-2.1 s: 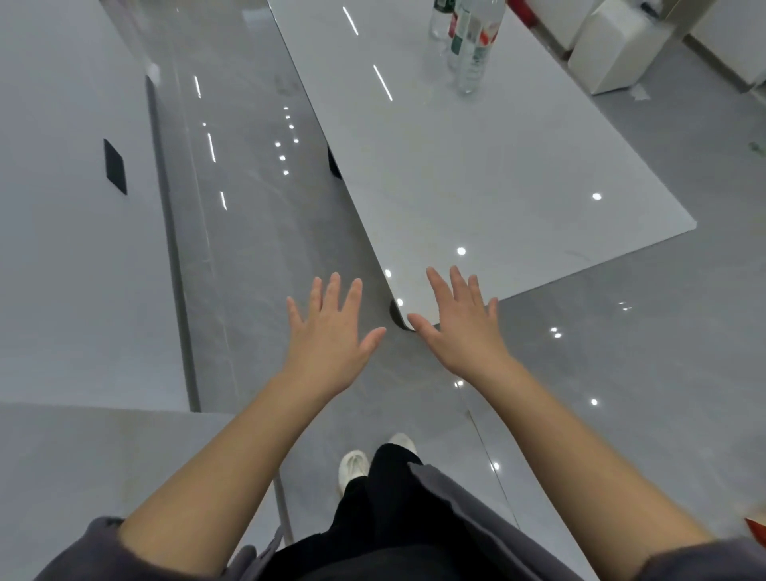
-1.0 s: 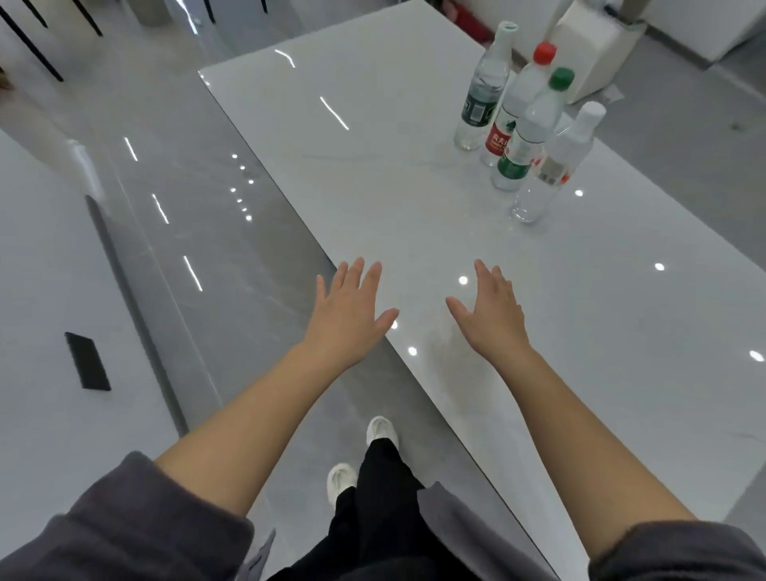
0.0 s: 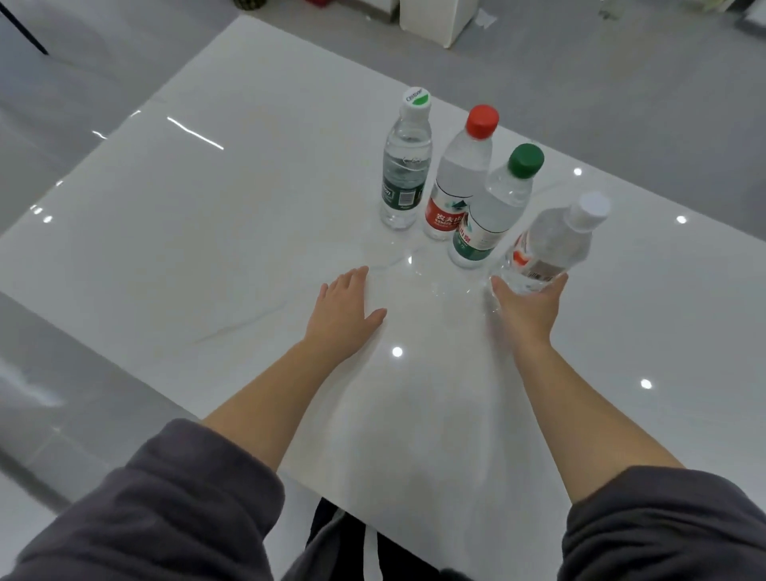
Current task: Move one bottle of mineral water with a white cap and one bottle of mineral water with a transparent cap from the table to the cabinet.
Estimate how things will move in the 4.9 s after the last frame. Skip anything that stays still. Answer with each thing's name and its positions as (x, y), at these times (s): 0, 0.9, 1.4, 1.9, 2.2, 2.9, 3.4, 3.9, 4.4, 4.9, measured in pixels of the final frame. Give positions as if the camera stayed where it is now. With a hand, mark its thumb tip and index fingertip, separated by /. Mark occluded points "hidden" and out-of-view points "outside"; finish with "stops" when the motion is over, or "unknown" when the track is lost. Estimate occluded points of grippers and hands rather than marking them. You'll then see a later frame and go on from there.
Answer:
white-capped water bottle with dark green label: (406, 163) (390, 236) (394, 322) (451, 485) outside outside hidden hidden hidden hidden
transparent-capped water bottle with red and white label: (548, 249) (513, 285) (495, 365) outside outside hidden hidden hidden hidden hidden
left hand: (383, 306)/(361, 263) (400, 282)/(383, 239) (394, 368)/(392, 330) (424, 537)/(440, 494) outside outside unknown
right hand: (495, 276)/(536, 265) (461, 309)/(495, 288) (439, 375)/(477, 356) (452, 551)/(509, 551) outside outside unknown

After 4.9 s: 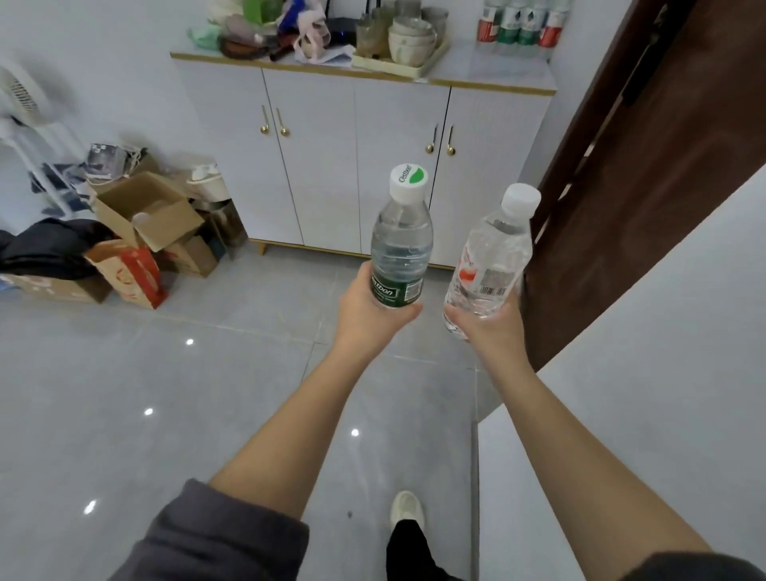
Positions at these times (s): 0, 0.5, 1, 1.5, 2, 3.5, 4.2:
white-capped water bottle with dark green label: (401, 242) (427, 164) (426, 111) (456, 59) (473, 12) (536, 16) (536, 16)
transparent-capped water bottle with red and white label: (491, 264) (487, 179) (469, 125) (489, 62) (502, 16) (561, 20) (561, 16)
left hand: (423, 306)/(397, 269) (442, 215)/(423, 190) (436, 154)/(423, 135) (462, 102)/(453, 83) (482, 51)/(470, 34) (534, 50)/(521, 39) (510, 62)/(490, 41)
right hand: (445, 307)/(479, 277) (454, 224)/(481, 200) (443, 164)/(464, 150) (464, 101)/(484, 84) (481, 54)/(495, 41) (533, 53)/(556, 44) (526, 68)/(555, 45)

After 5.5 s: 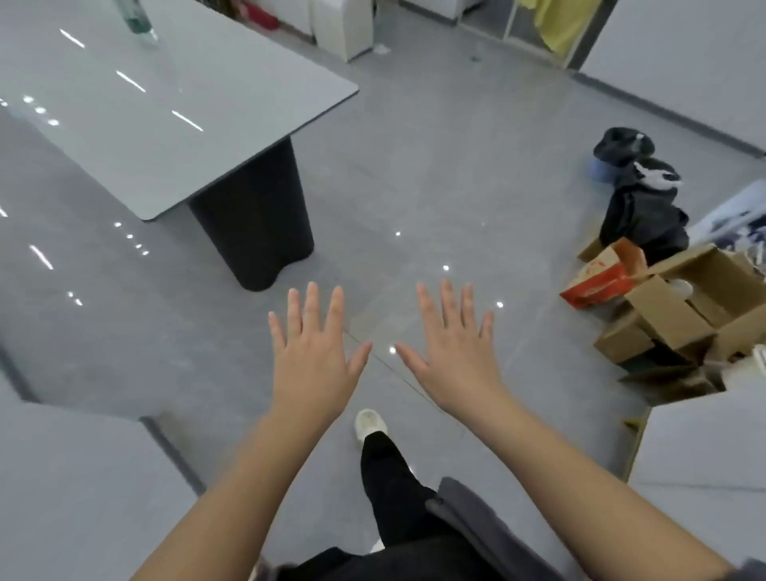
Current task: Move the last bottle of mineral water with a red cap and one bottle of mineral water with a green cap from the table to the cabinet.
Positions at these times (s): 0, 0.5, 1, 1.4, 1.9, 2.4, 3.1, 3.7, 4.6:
red-capped water bottle: hidden hidden outside outside outside outside outside outside (43, 12)
green-capped water bottle: (133, 12) (133, 12) (133, 12) (133, 12) (133, 12) (133, 12) (138, 6) (140, 10) (84, 59)
left hand: (367, 336)/(333, 283) (238, 219)/(191, 188) (88, 151)/(43, 125) (34, 100)/(2, 73) (8, 65)/outside (20, 22)/outside (96, 3)/outside (104, 5)/outside (38, 33)/(58, 25)
right hand: (396, 336)/(425, 279) (261, 202)/(264, 150) (127, 143)/(135, 102) (96, 100)/(112, 69) (68, 58)/(85, 31) (69, 23)/(102, 2) (114, 7)/outside (115, 9)/(136, 0) (51, 49)/(82, 55)

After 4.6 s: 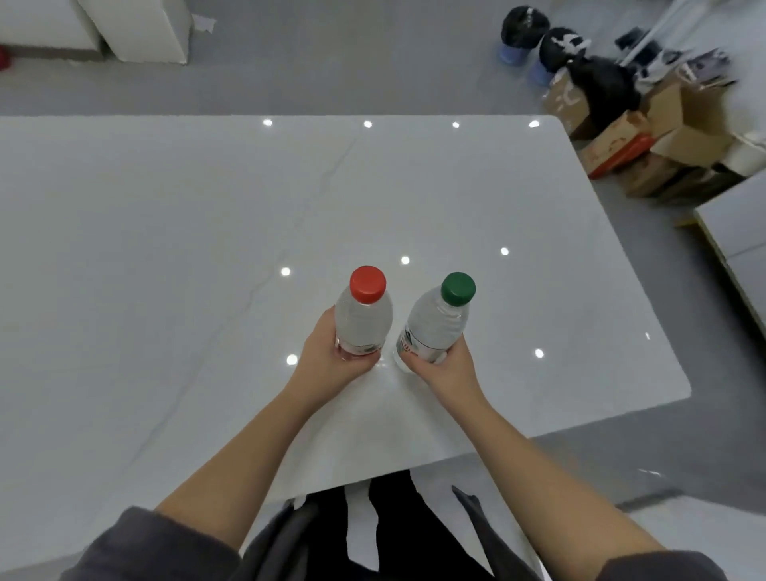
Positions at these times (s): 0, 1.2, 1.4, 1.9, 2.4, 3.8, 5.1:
red-capped water bottle: (363, 315) outside outside outside outside outside outside
green-capped water bottle: (434, 322) outside outside outside outside outside outside
left hand: (380, 350)/(362, 314) outside outside outside outside outside outside
right hand: (399, 353)/(422, 319) outside outside outside outside outside outside

